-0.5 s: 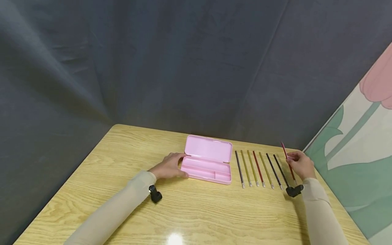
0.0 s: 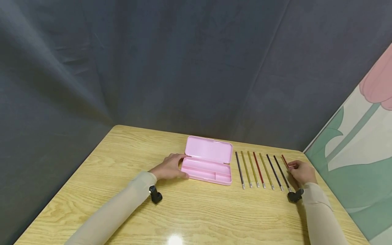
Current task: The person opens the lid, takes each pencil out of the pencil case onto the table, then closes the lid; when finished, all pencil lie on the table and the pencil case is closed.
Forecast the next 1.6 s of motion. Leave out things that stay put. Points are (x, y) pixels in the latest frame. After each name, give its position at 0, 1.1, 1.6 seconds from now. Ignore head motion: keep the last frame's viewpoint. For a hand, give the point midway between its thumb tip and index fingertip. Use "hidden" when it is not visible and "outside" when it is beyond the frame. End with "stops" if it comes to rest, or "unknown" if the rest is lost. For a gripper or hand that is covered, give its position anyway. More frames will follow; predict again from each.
right hand: (294, 167) (292, 160) (265, 140)

